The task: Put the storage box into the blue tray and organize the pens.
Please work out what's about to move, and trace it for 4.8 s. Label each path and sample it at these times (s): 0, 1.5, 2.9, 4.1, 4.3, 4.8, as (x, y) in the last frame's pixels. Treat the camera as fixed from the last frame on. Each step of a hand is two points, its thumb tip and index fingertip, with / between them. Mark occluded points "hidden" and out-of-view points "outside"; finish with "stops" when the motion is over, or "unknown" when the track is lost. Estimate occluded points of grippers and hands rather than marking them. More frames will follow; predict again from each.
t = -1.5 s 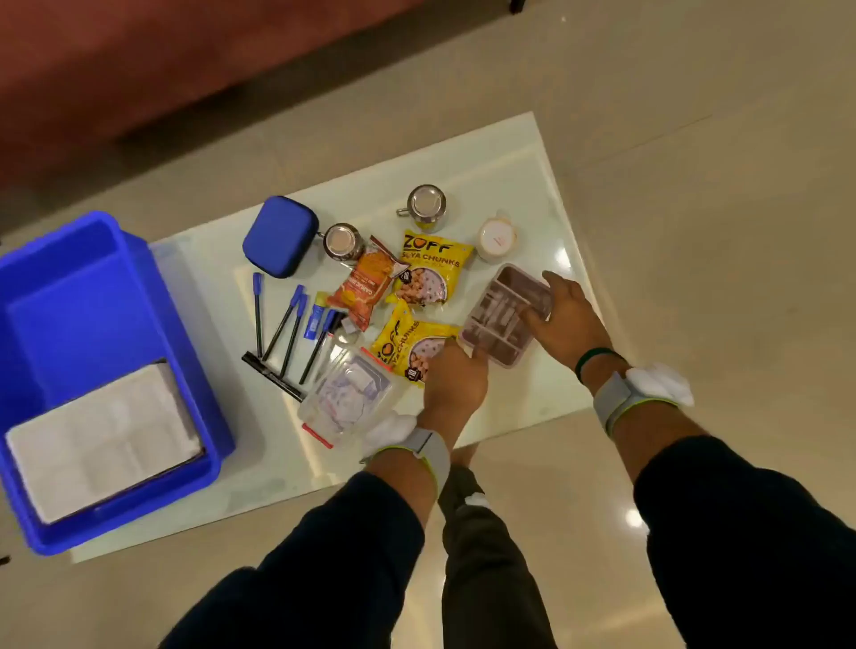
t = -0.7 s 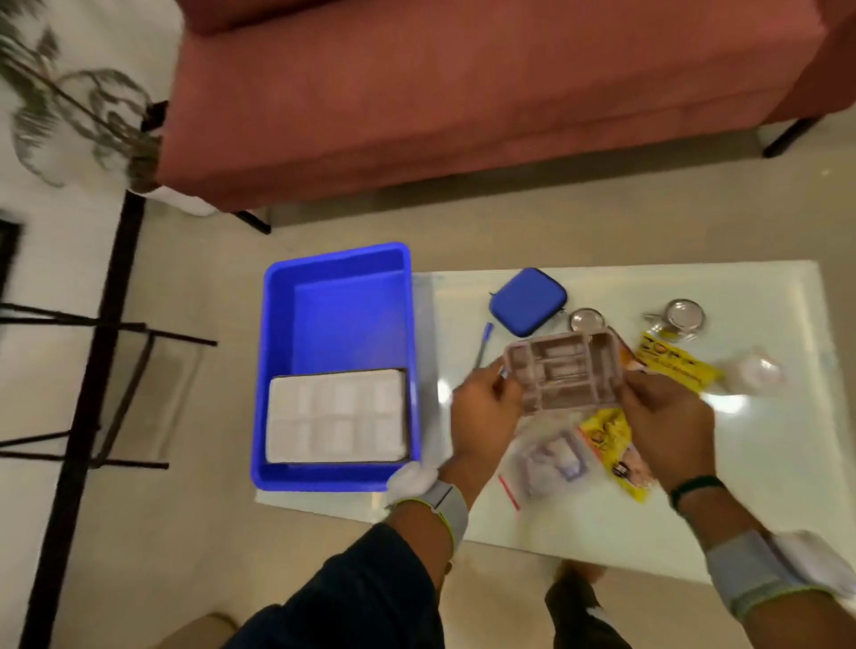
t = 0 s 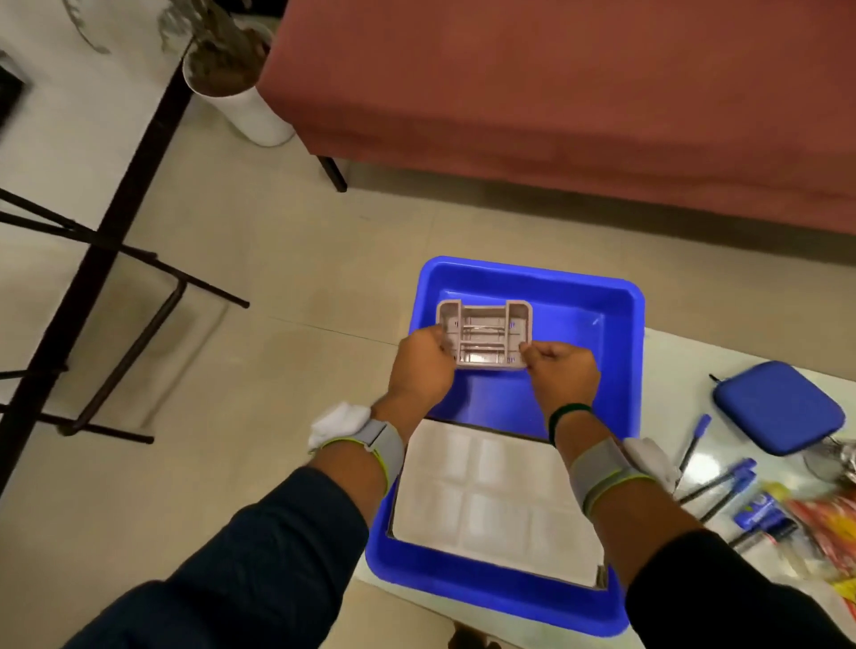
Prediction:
beige desk organizer: (484, 333) (502, 353) stops
blue plastic tray: (511, 428) (546, 482) (557, 482) stops
black pen with blue cap: (698, 455) (698, 455) (717, 457) (472, 305) (476, 307) (483, 313)
black pen with blue cap: (730, 492) (730, 492) (742, 480) (513, 296) (498, 304) (492, 317)
left hand: (443, 348)/(452, 347) (457, 388)/(445, 365) (706, 467)/(700, 461) (472, 313)/(472, 302) (476, 310)/(479, 300) (480, 313)/(476, 306)
right hand: (526, 343)/(528, 348) (683, 469)/(698, 439) (747, 492)/(734, 492) (512, 298)/(514, 289) (499, 302)/(499, 299) (496, 315)/(494, 318)

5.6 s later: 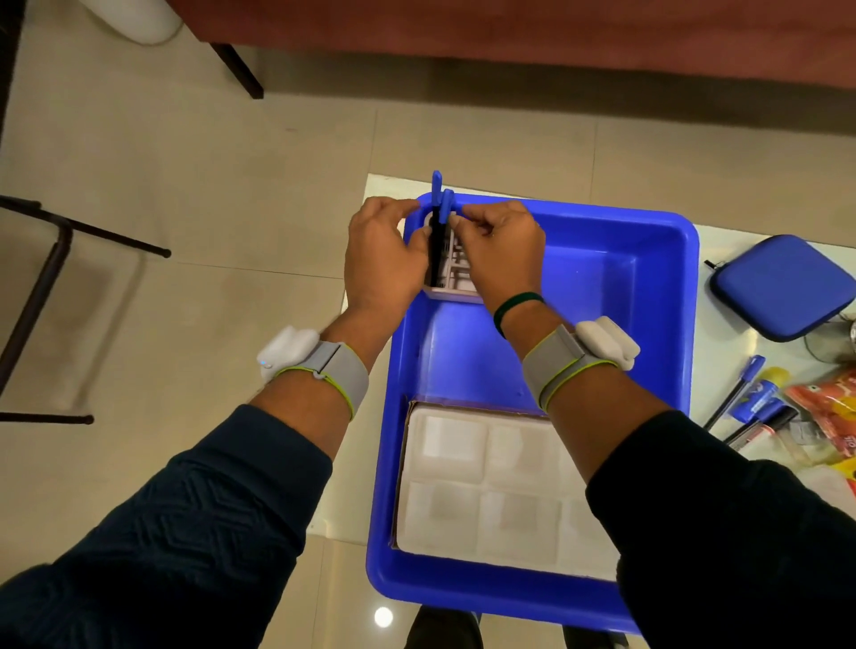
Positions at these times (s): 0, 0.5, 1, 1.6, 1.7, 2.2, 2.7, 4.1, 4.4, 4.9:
black pen with blue cap: (441, 236) (450, 212) (447, 218) stops
black pen with blue cap: (734, 393) (734, 393) (734, 393) (734, 393) (734, 393) (734, 393) (734, 393) (734, 364) (606, 238) (416, 218)
black pen with blue cap: hidden hidden hidden hidden hidden hidden (760, 452) (786, 406) (741, 295) (450, 217)
left hand: (422, 225)/(415, 204) (426, 205)/(427, 194) (427, 203)/(427, 191) (428, 206)/(429, 190) (422, 210)/(421, 190) (643, 291)/(650, 260) (725, 447)/(708, 420) (749, 395)/(738, 387) (609, 275)/(596, 248) (418, 251)/(416, 238)
right hand: (451, 213)/(463, 204) (446, 170)/(459, 154) (445, 182)/(456, 182) (442, 205)/(459, 194) (444, 211)/(466, 195) (659, 268)/(665, 255) (756, 404)/(752, 399) (789, 392)/(788, 403) (731, 282)/(721, 274) (448, 218)/(449, 217)

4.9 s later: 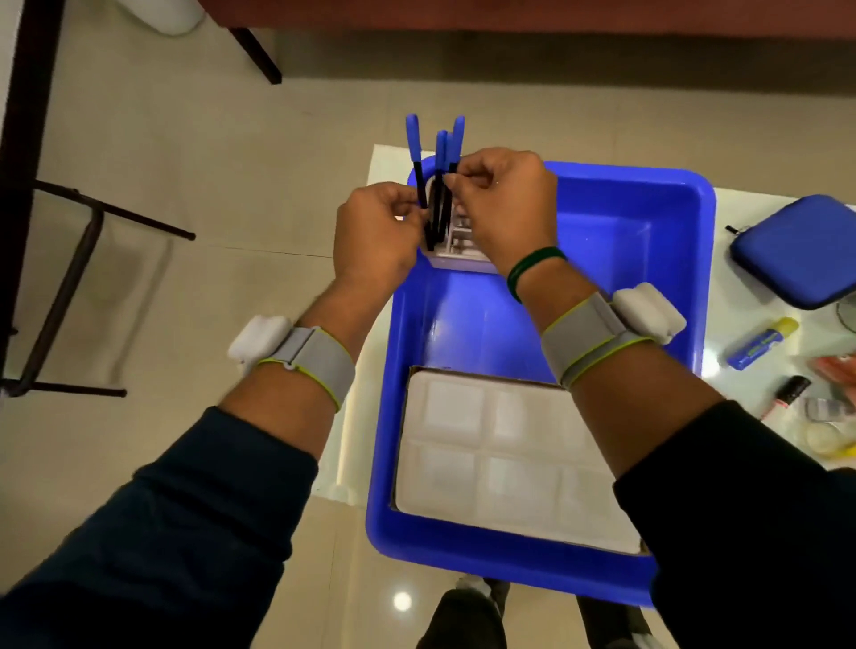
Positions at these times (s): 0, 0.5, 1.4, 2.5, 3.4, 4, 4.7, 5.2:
black pen with blue cap: (420, 181) (449, 196) stops
black pen with blue cap: (452, 174) (453, 202) (457, 195) stops
black marker: hidden hidden hidden (717, 410) (588, 255) (486, 241) (508, 205) (525, 250)
white marker with black cap: (781, 404) (781, 404) (781, 404) (788, 416) (641, 166) (527, 189) (540, 191) (551, 192)
left hand: (421, 213)/(420, 201) (434, 219)/(433, 213) (668, 287)/(677, 262) (716, 433)/(685, 391) (592, 250)/(561, 233) (492, 246)/(469, 228) (515, 208)/(494, 189) (526, 262)/(531, 236)
right hand: (450, 176)/(451, 175) (453, 208)/(454, 220) (708, 252)/(711, 245) (810, 389)/(811, 394) (644, 144)/(652, 123) (519, 187)/(531, 169) (534, 205)/(564, 161) (597, 219)/(612, 195)

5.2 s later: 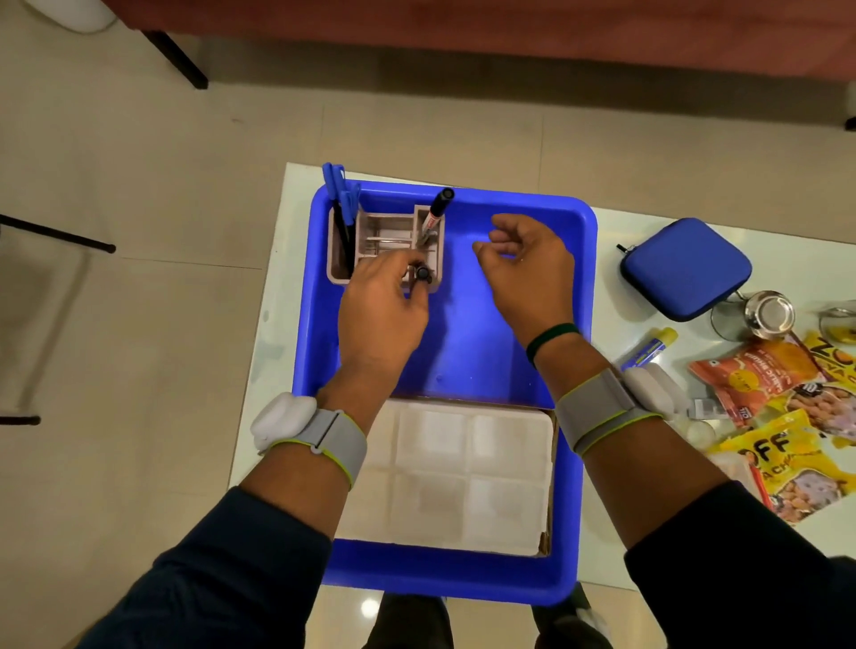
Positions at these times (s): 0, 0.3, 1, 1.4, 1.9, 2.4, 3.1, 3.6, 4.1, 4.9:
blue and yellow glue stick: (649, 351) (649, 351) (649, 351) (646, 353) (600, 313) (370, 213) (387, 223) stops
small clear tape roll: (701, 434) (701, 434) (701, 434) (701, 434) (701, 434) (701, 434) (701, 434) (701, 434) (701, 434) (667, 424)
small white and clear sharpener: (706, 408) (706, 408) (706, 408) (706, 408) (706, 408) (706, 408) (706, 408) (706, 408) (706, 408) (678, 401)
left hand: (419, 284)/(422, 260) (412, 295)/(417, 259) (650, 376)/(654, 350) (629, 370)/(619, 367) (574, 343)/(562, 321) (337, 315)/(333, 295) (346, 288)/(347, 268) (539, 341)/(544, 316) (668, 456)/(657, 430) (674, 418)/(663, 407)
right hand: (483, 243)/(498, 220) (484, 259)/(494, 236) (671, 343)/(675, 338) (657, 338)/(665, 336) (632, 291)/(632, 275) (377, 203)/(372, 194) (390, 214)/(395, 215) (577, 312)/(580, 292) (731, 430)/(733, 414) (718, 416)/(708, 405)

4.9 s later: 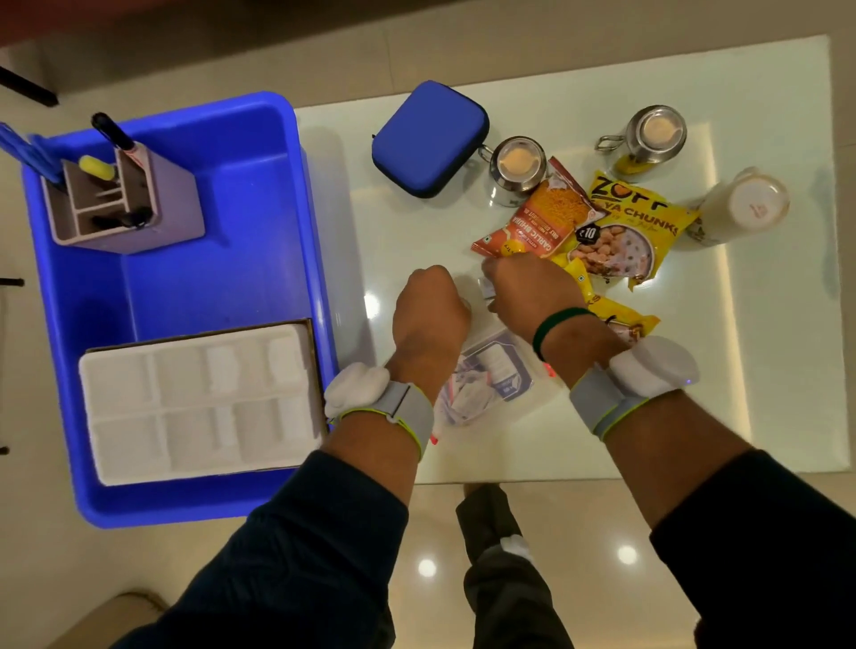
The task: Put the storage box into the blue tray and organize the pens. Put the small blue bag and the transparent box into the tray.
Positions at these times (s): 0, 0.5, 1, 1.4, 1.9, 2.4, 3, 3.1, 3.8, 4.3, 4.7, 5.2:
blue plastic tray: (185, 308) (185, 308) (185, 308) (185, 308) (185, 308) (185, 308) (198, 328) (224, 329) (240, 325) stops
small clear tape roll: (464, 310) (319, 259) (58, 242) (48, 243) (95, 215) (132, 218) (173, 222) stops
small white and clear sharpener: (488, 286) (410, 260) (82, 152) (151, 188) (186, 196) stops
small blue zip case: (429, 138) (429, 138) (429, 138) (429, 138) (429, 138) (429, 138) (429, 138) (429, 138) (435, 139) (382, 120) (209, 302) (215, 295)
left hand: (448, 300)/(444, 293) (296, 262)/(291, 241) (29, 244)/(34, 241) (2, 244)/(9, 234) (40, 218)/(45, 199) (60, 232)/(71, 209) (69, 292)/(61, 269) (89, 292)/(81, 268) (362, 215)/(368, 194) (251, 234)/(246, 213) (128, 311)/(120, 281) (148, 303)/(146, 315)
right hand: (505, 289)/(498, 280) (380, 259)/(407, 251) (19, 160)/(39, 146) (105, 180)/(115, 179) (95, 181)/(102, 173) (165, 206)/(172, 194) (326, 271)/(339, 246) (353, 272)/(367, 250) (424, 171)/(432, 200) (389, 172)/(402, 150) (215, 301)/(227, 262) (227, 266)/(251, 252)

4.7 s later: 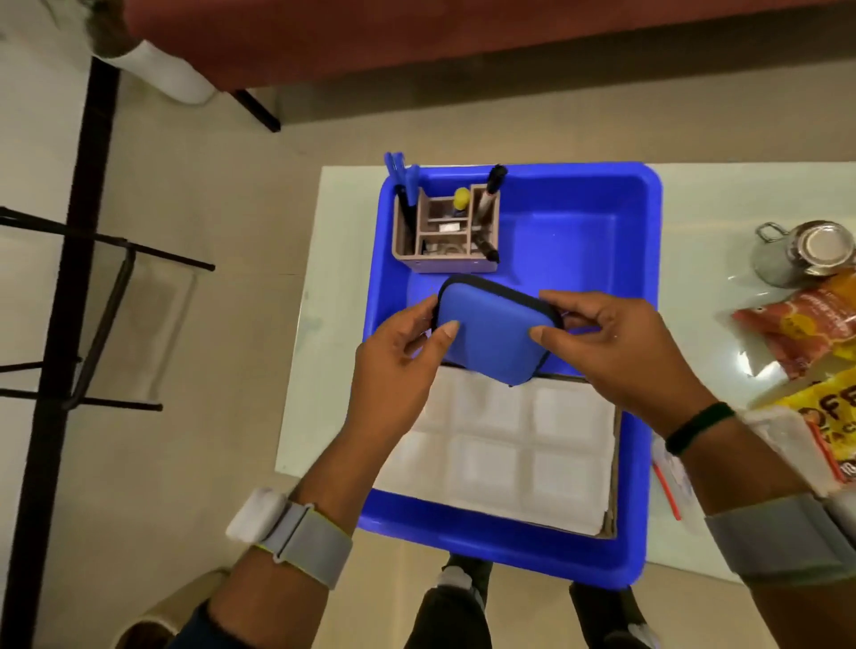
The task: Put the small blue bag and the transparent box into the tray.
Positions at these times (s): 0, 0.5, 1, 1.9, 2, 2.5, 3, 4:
small blue zip case: (496, 329) (457, 319) (440, 315) stops
transparent box with red clips: (756, 455) (756, 455) (756, 455) (769, 472) (770, 472) outside (629, 238) (567, 228)
left hand: (450, 326)/(435, 297) (418, 317)/(409, 327) (404, 333)/(403, 310) (738, 494)/(673, 456) (717, 486)/(680, 467) (759, 397)/(738, 368) (532, 272)/(514, 253) (525, 278)/(510, 277)
right hand: (535, 333)/(540, 298) (483, 295)/(499, 285) (485, 322)/(501, 300) outside/(842, 443) outside/(834, 447) outside (707, 235)/(710, 226) (610, 278)/(620, 245)

